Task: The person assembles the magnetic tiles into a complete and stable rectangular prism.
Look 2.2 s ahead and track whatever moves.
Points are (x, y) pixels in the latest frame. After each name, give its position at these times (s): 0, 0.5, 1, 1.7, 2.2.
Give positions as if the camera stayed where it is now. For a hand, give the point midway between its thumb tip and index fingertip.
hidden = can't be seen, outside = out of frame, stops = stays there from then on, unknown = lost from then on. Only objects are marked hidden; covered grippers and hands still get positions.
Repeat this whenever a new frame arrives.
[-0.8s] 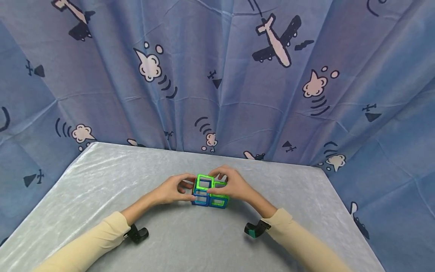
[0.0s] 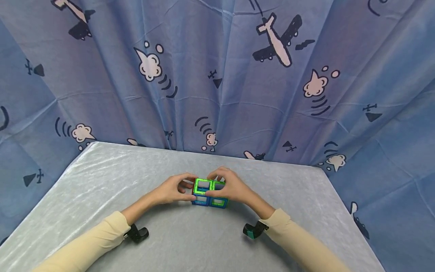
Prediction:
right hand: (213, 186) (220, 184) (230, 190) stops

